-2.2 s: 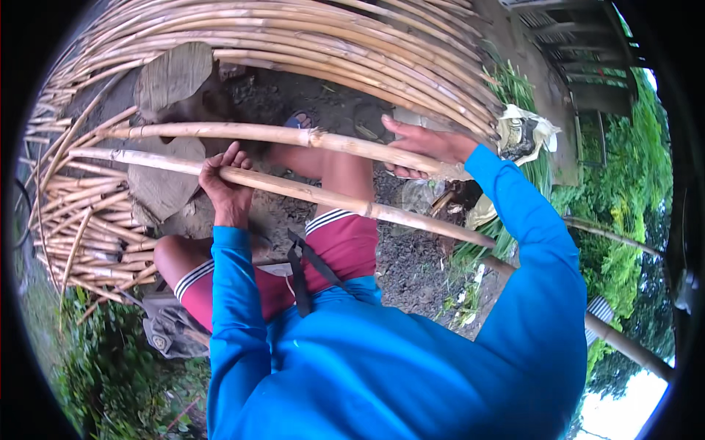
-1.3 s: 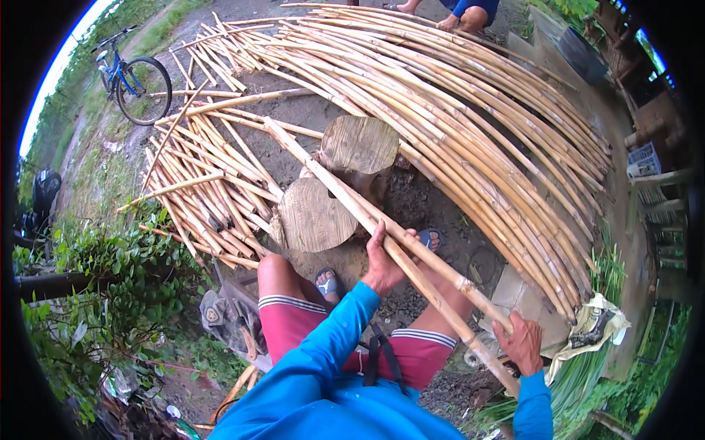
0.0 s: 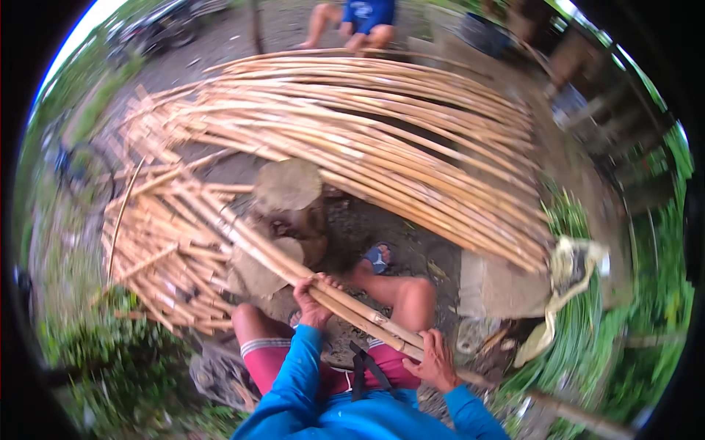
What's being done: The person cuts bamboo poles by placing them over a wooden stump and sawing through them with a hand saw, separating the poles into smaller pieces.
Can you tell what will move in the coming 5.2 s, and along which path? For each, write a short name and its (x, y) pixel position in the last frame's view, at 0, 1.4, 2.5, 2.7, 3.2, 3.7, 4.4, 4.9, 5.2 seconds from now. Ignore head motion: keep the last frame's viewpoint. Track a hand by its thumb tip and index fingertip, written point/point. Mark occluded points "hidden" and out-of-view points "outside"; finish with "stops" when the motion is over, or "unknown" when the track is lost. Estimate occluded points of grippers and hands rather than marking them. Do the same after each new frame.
pale bamboo pole with dark end: (308, 288) (291, 266) (198, 330) (196, 321) (222, 345) outside outside outside outside
short bamboo pole: (303, 275) (306, 227) (212, 187) stops
left hand: (311, 278)/(323, 275) (321, 270)/(334, 268) (238, 324)/(242, 317) (228, 317)/(231, 313) (289, 330)/(308, 318) (233, 423)/(248, 392) outside outside outside
right hand: (407, 362)/(423, 334) (427, 358)/(445, 346) (233, 280)/(244, 282) (334, 357)/(327, 340) (393, 304)/(391, 287) (350, 250)/(345, 231) (271, 437)/(245, 429) outside/(250, 437) (294, 381)/(283, 377)

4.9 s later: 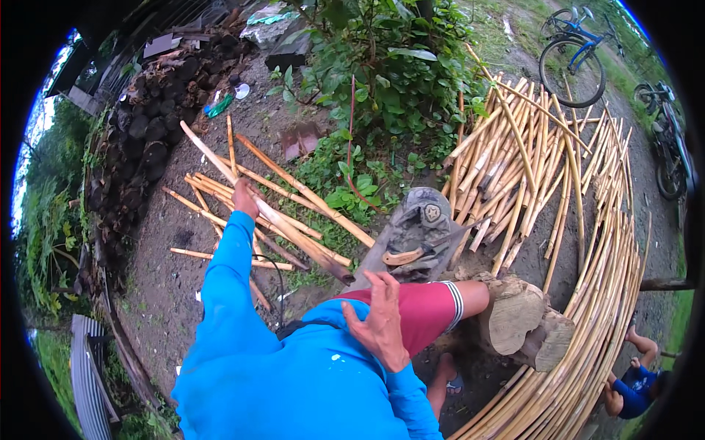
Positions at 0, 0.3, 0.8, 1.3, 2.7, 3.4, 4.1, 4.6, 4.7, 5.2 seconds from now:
pale bamboo pole with dark end: (262, 207) (272, 191) stops
long bamboo pole: hidden hidden hidden (522, 391) (538, 367) (535, 380) (517, 434) (517, 392) (521, 380) (520, 351)
left hand: (245, 178)/(246, 184) (251, 174)/(262, 188) (295, 201)/(296, 207) (437, 278)/(431, 277) (417, 317)/(420, 312) (420, 319)/(422, 314) (430, 314)/(423, 304) (428, 324)/(422, 317) (427, 326)/(423, 319) (425, 307)/(423, 305)
right hand: (352, 304)/(370, 272) (417, 335)/(423, 322) (453, 384)/(451, 380) (423, 370)/(417, 366) (501, 384)/(510, 389) (498, 397)/(496, 397) (502, 411)/(499, 413) (473, 397)/(477, 399) (473, 396)/(475, 400) (464, 392)/(465, 396)

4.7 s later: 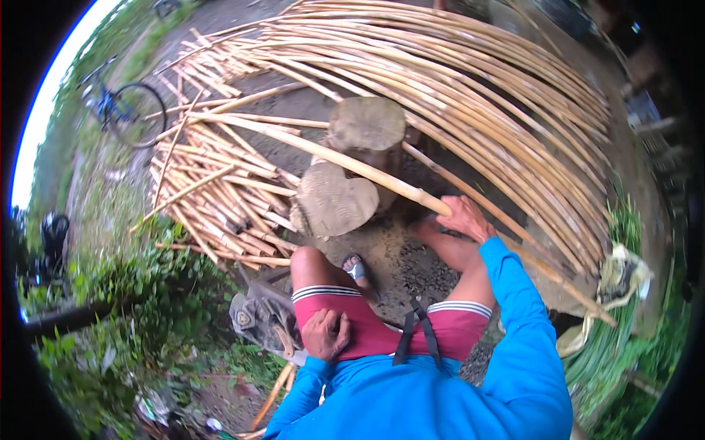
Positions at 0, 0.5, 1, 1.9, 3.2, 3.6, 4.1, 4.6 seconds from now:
long bamboo pole: (397, 185) (374, 178) (396, 192) (428, 206) (383, 180) (367, 172) (348, 160) (337, 154)
hand saw with wooden handle: (278, 328) (278, 328) (278, 328) (270, 332) (347, 272) (350, 268) (346, 264) (341, 264)
left hand: (343, 317)/(336, 324) (319, 329)/(318, 329) (281, 345)/(271, 343) (270, 330)/(271, 335) (353, 291)/(345, 288) (357, 289)/(346, 290) (351, 288)/(344, 286) (346, 289)/(340, 286)
right hand: (440, 220)/(446, 213) (443, 218)/(450, 213) (438, 220)/(445, 215) (438, 226)/(443, 218) (476, 242)/(483, 234) (478, 238)/(489, 229) (478, 238)/(490, 222) (474, 237)/(488, 215)

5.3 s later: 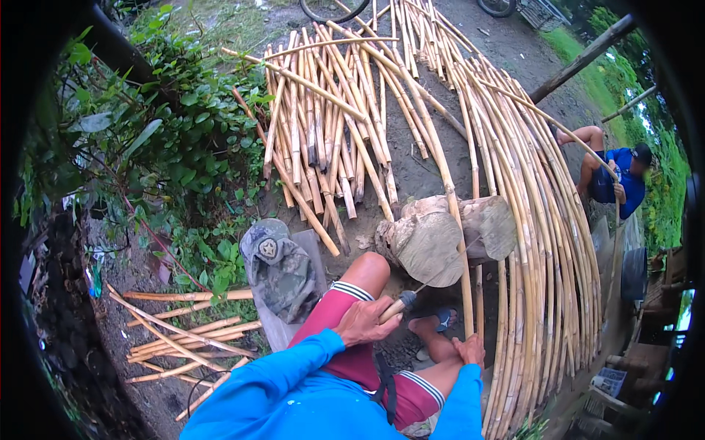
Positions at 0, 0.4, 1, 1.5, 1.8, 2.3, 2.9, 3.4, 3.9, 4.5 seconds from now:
long bamboo pole: (457, 225) (457, 237) (455, 239) (454, 223) (455, 215) (459, 212) (453, 186) stops
hand saw with wooden handle: (407, 298) (408, 299) (411, 295) (421, 267) (401, 215) (380, 212) (355, 210) (355, 206) stops
thick yellowish bamboo pole: (369, 170) (369, 170) (369, 170) (369, 170) (369, 170) (369, 170) (369, 170) (369, 170) (360, 148) (353, 147)
left hand: (398, 319)/(390, 312) (399, 319)/(391, 311) (404, 314)/(397, 306) (414, 286)/(408, 280) (407, 232)/(399, 234) (385, 221)/(388, 225) (364, 219)/(369, 222) (361, 216)/(367, 220) (355, 219)/(362, 221) (355, 219)/(363, 220)
right hand: (454, 340)/(472, 338) (451, 321)/(467, 318) (449, 319)/(462, 313) (448, 313)/(460, 310) (447, 313)/(459, 313) (442, 316)/(454, 314) (471, 292)/(473, 293) (386, 189)/(391, 190) (370, 197)/(381, 193) (368, 189)/(370, 193)

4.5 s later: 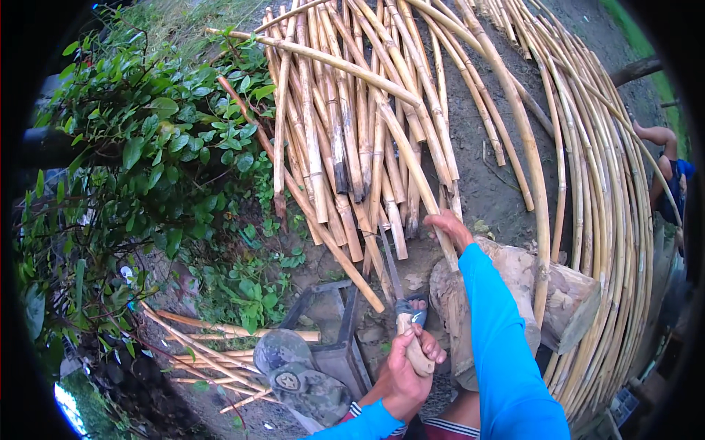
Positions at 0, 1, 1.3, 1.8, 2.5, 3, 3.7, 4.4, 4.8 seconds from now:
hand saw with wooden handle: (402, 308) (405, 297) (407, 298) (400, 301) (399, 295) (404, 292) (397, 303) (403, 301) (406, 301)
thick yellowish bamboo pole: (405, 154) (478, 285) (466, 388) (471, 365) (375, 181) (375, 181) (375, 181) hidden hidden
straight tan bamboo pole: hidden hidden hidden hidden hidden hidden (372, 111) (394, 133) (393, 89)
left hand: (406, 333)/(419, 333) (415, 314)/(422, 316) (418, 308)/(423, 310) (415, 313)/(418, 316) (410, 313)/(415, 311) (417, 310)/(422, 311) (408, 328)/(415, 328) stops
right hand: (426, 219)/(429, 220) (513, 428)/(509, 419) outside (494, 397)/(494, 390) (459, 232)/(471, 217) (480, 319)/(486, 308) (425, 244)/(437, 246) (405, 210)/(409, 211) (425, 199)/(429, 197)

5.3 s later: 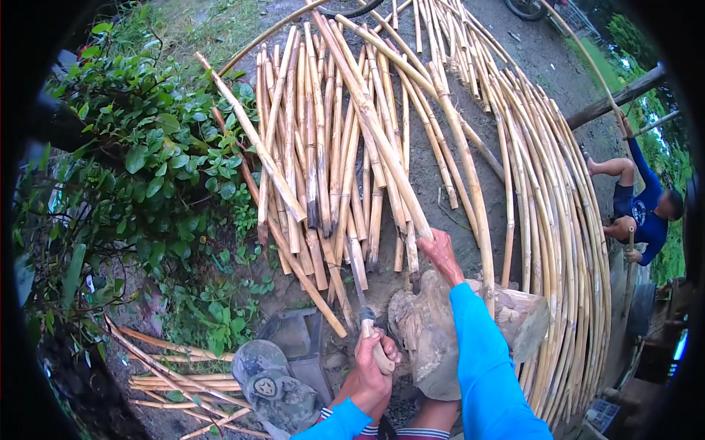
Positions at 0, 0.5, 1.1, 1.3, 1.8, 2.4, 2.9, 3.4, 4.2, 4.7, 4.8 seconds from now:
hand saw with wooden handle: (367, 315) (349, 314) (357, 318) (361, 314) (208, 258) (233, 253) (229, 251) (209, 182) (391, 375) (479, 326) (488, 324)
straight tan bamboo pole: (377, 132) (332, 144) (326, 165) (357, 153) (381, 183) (381, 183) (381, 183) (381, 183) hidden hidden hidden
thin curved bamboo pole: (275, 26) (275, 26) (275, 26) (275, 26) (275, 26) (223, 200) (217, 196) (219, 191) (356, 303) (458, 370) (467, 377)
left hand: (372, 335)/(379, 335) (362, 330)/(365, 332) (370, 335)/(371, 333) (374, 337)/(374, 333) (226, 298)/(222, 295) (238, 265)/(235, 262) (235, 258)/(234, 261) (219, 196)/(225, 197) (417, 380)/(428, 369) (484, 324)/(499, 311) (487, 326)/(495, 322)
right hand: (420, 242)/(422, 242) (453, 298)/(456, 292) (408, 269)/(412, 273) (396, 241)/(403, 235) (423, 326)/(424, 313) (419, 359)/(425, 350) (409, 363)/(420, 358) (412, 353)/(420, 349) outside/(407, 428) outside outside

